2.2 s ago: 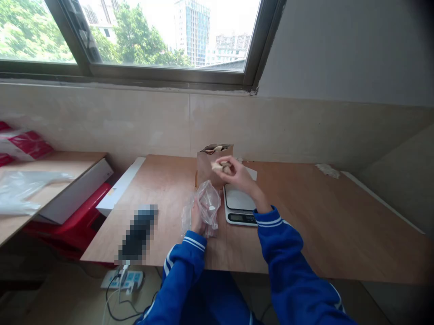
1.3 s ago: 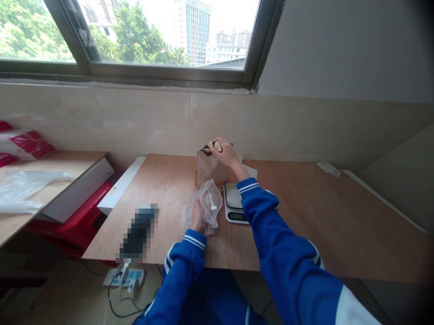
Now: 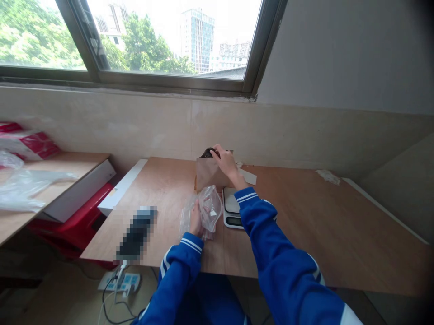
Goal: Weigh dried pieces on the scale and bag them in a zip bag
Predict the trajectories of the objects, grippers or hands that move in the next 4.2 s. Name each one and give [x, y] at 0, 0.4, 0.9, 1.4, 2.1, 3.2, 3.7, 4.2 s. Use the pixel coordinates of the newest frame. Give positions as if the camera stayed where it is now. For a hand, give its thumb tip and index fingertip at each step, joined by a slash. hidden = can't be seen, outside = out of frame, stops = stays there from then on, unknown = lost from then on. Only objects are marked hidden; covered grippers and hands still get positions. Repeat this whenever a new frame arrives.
clear zip bag: [209, 209] [214, 211] [220, 215] [206, 217] [201, 220] [201, 221] [212, 212] [212, 212]
left hand: [199, 198]/[208, 200] [201, 199]/[209, 205] [204, 199]/[208, 203] [187, 200]/[190, 202] [215, 214]/[214, 203] [212, 214]/[210, 204] [203, 214]/[210, 211] [205, 187]/[194, 175]
right hand: [212, 150]/[212, 150] [224, 161]/[221, 155] [236, 190]/[230, 190] [226, 213]/[224, 208] [279, 226]/[276, 228] [277, 219]/[277, 227] [277, 209]/[275, 215] [270, 203]/[269, 208]

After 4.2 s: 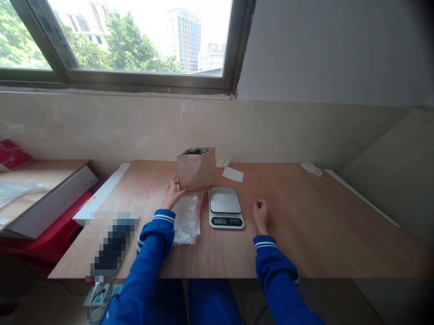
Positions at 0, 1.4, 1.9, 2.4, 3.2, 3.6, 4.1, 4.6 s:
tan dried peel piece: hidden hidden hidden hidden [239, 191] [227, 196] stops
left hand: [190, 188]/[178, 177] [194, 159]/[196, 162] unknown
right hand: [255, 199]/[255, 204] [256, 211]/[252, 220] stops

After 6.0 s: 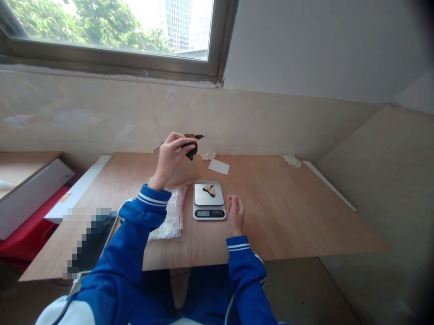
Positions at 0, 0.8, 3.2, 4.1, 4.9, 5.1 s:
brown paper pouch: [181, 168] [181, 168] hidden [173, 161] stops
dark dried peel piece: [191, 149] [205, 191] [206, 188] stops
curled dried peel piece: [196, 137] [224, 193] [215, 197] stops
pale dried peel piece: hidden hidden hidden [202, 169] [201, 196] [201, 196]
left hand: [194, 146]/[197, 142] [202, 190]/[200, 188] unknown

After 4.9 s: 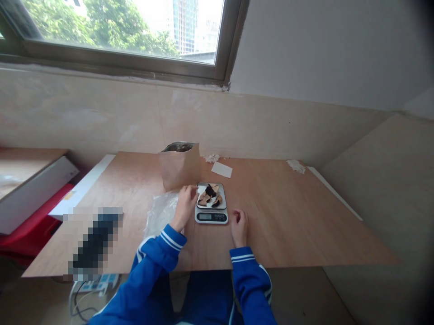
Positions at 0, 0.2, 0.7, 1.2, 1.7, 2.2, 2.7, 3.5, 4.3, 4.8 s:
brown paper pouch: [180, 166] [180, 166] [180, 166] [180, 166] [180, 166] [191, 175] [191, 176] [181, 169] stops
curled dried peel piece: [217, 201] [217, 201] [217, 201] [217, 201] [217, 201] [217, 201] [217, 201] [217, 201] [235, 203] [245, 211]
dark dried peel piece: hidden hidden hidden hidden hidden hidden hidden [190, 160] [203, 201] [217, 196]
left hand: [197, 194]/[197, 192] [181, 204]/[180, 200] [174, 209]/[174, 212] [174, 207]/[177, 201] [183, 158]/[182, 149] [187, 170]/[190, 171] [191, 170]/[189, 170] [187, 157]/[186, 158] [198, 197]/[197, 197] [217, 197]/[217, 192]
right hand: [236, 215]/[233, 212] [236, 216]/[233, 212] [232, 214]/[229, 211] [189, 218]/[185, 215] [235, 218]/[232, 211] [238, 218]/[237, 213] [237, 218]/[236, 214] [219, 210]/[219, 199] [235, 208]/[234, 203] [247, 215]/[246, 210]

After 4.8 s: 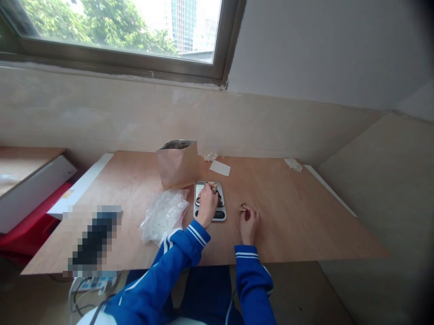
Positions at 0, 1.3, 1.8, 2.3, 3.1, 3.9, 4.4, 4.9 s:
tan dried peel piece: [212, 186] [212, 186] [212, 186] [212, 186] [212, 186] [223, 178] [244, 199] [243, 200]
dark dried peel piece: hidden hidden [203, 184] [208, 185] [229, 226] [193, 195] [191, 197] [190, 199]
left hand: [216, 194]/[215, 190] [202, 187]/[202, 183] [200, 182]/[203, 181] [209, 186]/[209, 181] [225, 224]/[228, 220] [190, 194]/[190, 190] [190, 196]/[190, 192] [189, 199]/[189, 195]
right hand: [245, 212]/[243, 207] [246, 210]/[242, 208] [244, 209]/[242, 208] [244, 210]/[243, 207] [244, 211]/[247, 206] [222, 180]/[220, 176] [245, 199]/[245, 194] [240, 211]/[238, 205]

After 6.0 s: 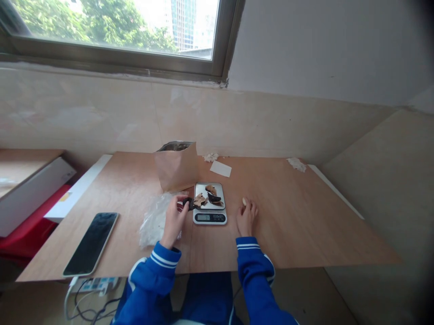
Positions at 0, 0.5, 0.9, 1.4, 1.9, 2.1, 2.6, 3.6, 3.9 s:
dark dried peel piece: [187, 203] [201, 181] [206, 188] stops
left hand: [188, 202]/[187, 198] [199, 181]/[201, 178] [202, 184]/[203, 187] [181, 205]/[181, 203] [173, 221]/[174, 222] [173, 222]/[175, 222] [160, 156]/[159, 144] unknown
right hand: [243, 207]/[243, 198] [244, 208]/[244, 199] [244, 208]/[244, 199] [244, 208]/[244, 199] [244, 208]/[244, 200] [244, 208]/[244, 200] [243, 206]/[243, 200] [220, 189]/[218, 186] [202, 189]/[206, 184]

